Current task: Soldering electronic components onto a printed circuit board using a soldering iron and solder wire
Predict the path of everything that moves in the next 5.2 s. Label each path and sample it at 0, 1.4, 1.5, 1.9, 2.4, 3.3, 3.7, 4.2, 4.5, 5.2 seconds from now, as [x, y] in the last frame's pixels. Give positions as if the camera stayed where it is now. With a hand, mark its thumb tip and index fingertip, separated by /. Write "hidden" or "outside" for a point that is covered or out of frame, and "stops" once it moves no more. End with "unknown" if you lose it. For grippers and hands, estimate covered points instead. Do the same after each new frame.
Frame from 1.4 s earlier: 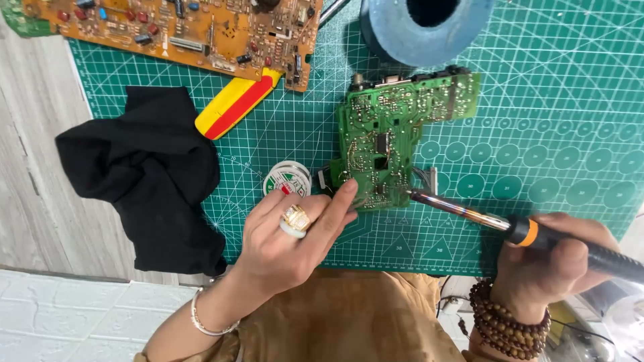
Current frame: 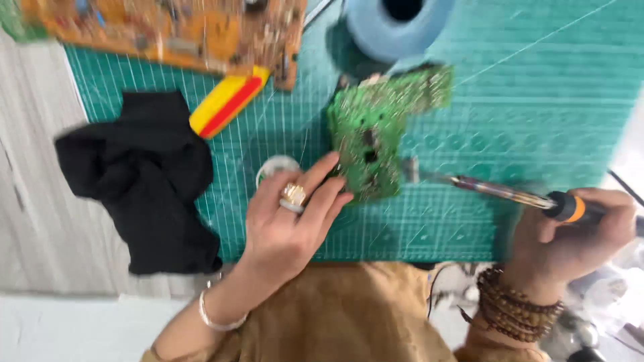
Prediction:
black and orange soldering iron: [565, 207] [626, 329] outside [558, 361] [509, 302] [487, 260] [490, 269] [502, 267] stops
curved metal tweezers: hidden [309, 207] [313, 206] [313, 210] [306, 214] [343, 217] [347, 219] [356, 216] stops
left hand: [338, 189]/[333, 177] [314, 208]/[308, 198] [319, 210]/[310, 194] [322, 211]/[317, 188] [314, 217]/[314, 187] [339, 218]/[339, 210] [343, 215]/[345, 208] [337, 212]/[347, 206] [344, 213]/[345, 212] [344, 211]/[346, 210]
right hand: [558, 188]/[574, 201] [629, 305]/[618, 311] outside/[625, 360] [603, 360]/[581, 357] [560, 315]/[532, 289] [527, 285]/[506, 259] [530, 297]/[509, 265] [546, 276]/[523, 267] [540, 280]/[518, 267] [541, 280]/[518, 264]

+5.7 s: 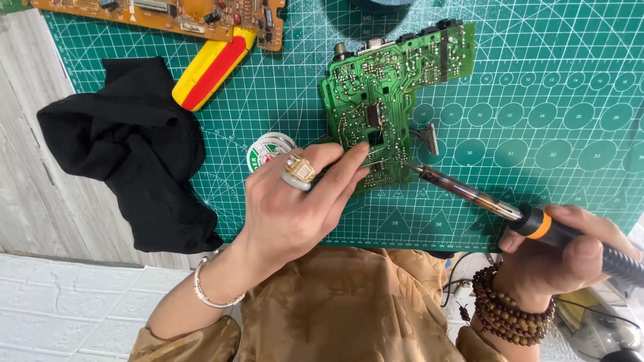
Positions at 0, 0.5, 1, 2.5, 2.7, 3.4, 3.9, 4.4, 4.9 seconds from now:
black and orange soldering iron: [534, 222] [536, 225] [535, 223] [519, 220] [519, 220] [526, 224] [539, 226] [536, 225] [527, 224]
curved metal tweezers: [364, 164] [373, 160] [374, 161] [347, 172] [351, 173] [374, 165] [379, 164] [377, 167] [367, 173]
left hand: [356, 161]/[357, 148] [358, 156]/[366, 152] [359, 156]/[367, 151] [342, 178]/[340, 161] [343, 176]/[343, 160] [353, 171]/[367, 155] [358, 172]/[371, 156] [358, 176]/[368, 158] [353, 176]/[356, 166]
right hand: [590, 242]/[562, 219] [593, 244]/[562, 218] [591, 242]/[563, 219] [566, 256]/[546, 219] [566, 259]/[546, 220] [580, 260]/[550, 224] [595, 247]/[566, 223] [592, 249]/[564, 224] [582, 258]/[553, 222]

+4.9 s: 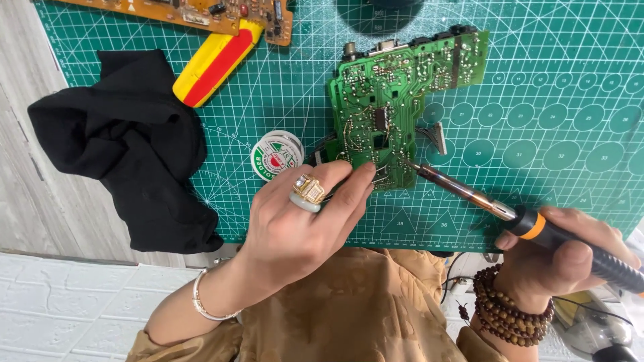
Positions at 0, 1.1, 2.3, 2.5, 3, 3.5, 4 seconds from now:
black and orange soldering iron: [529, 224] [553, 231] [552, 230] [546, 229] [555, 224] [550, 224] [548, 223]
curved metal tweezers: [373, 174] [360, 176] stops
right hand: [585, 259]/[555, 222] [608, 234]/[586, 227] [611, 233]/[584, 227] [601, 237]/[580, 229] [602, 222]/[587, 222] [598, 231]/[578, 224] [597, 227]/[577, 225]

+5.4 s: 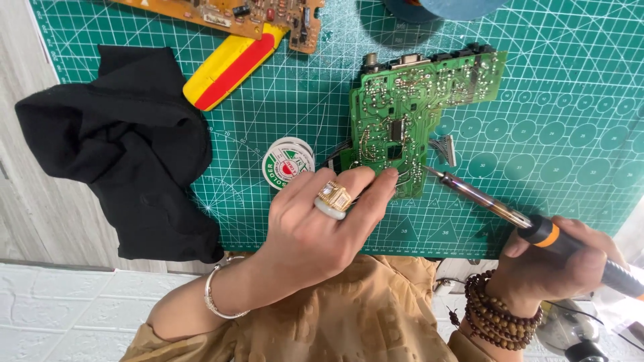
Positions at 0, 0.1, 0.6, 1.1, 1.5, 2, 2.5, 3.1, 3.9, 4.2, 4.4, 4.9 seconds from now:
black and orange soldering iron: [543, 232] [537, 232] [526, 231] stops
right hand: [587, 235]/[571, 234] [583, 238]/[562, 234] [577, 261]/[547, 232] [574, 260]/[546, 231] [574, 260]/[545, 229] [583, 265]/[546, 231] [574, 261]/[543, 230] stops

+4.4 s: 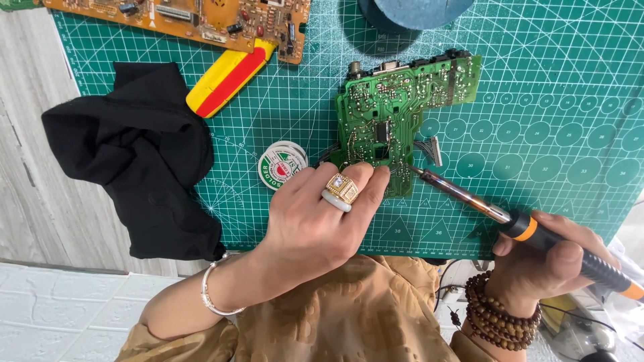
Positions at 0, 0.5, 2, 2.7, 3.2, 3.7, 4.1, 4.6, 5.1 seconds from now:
curved metal tweezers: hidden hidden hidden hidden hidden hidden [376, 183] [361, 179] [363, 181]
left hand: [364, 180]/[378, 166] [364, 181]/[380, 166] [365, 181]/[378, 167] [366, 180]/[379, 167] [365, 177]/[379, 168] [365, 178]/[380, 168] [367, 186]/[369, 169] [351, 184]/[356, 171] [350, 186]/[358, 170]

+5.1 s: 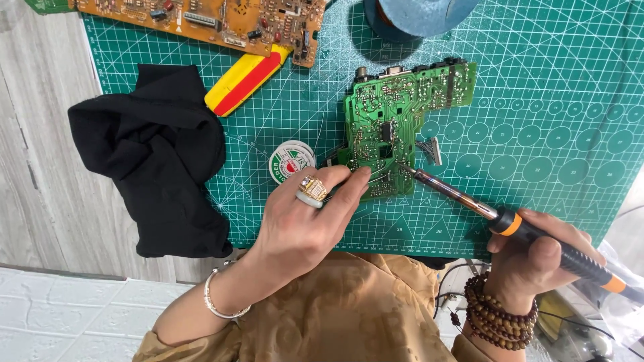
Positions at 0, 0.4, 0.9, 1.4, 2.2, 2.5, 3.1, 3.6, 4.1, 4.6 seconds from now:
left hand: [355, 183]/[364, 167] [359, 183]/[369, 167] [360, 181]/[370, 169] [360, 180]/[371, 168] [365, 178]/[376, 169] stops
right hand: [553, 248]/[531, 222] [551, 249]/[530, 221] [554, 249]/[533, 223] [563, 248]/[538, 222] [565, 247]/[542, 224] [566, 245]/[541, 223] [562, 250]/[539, 225] [560, 249]/[539, 223] stops

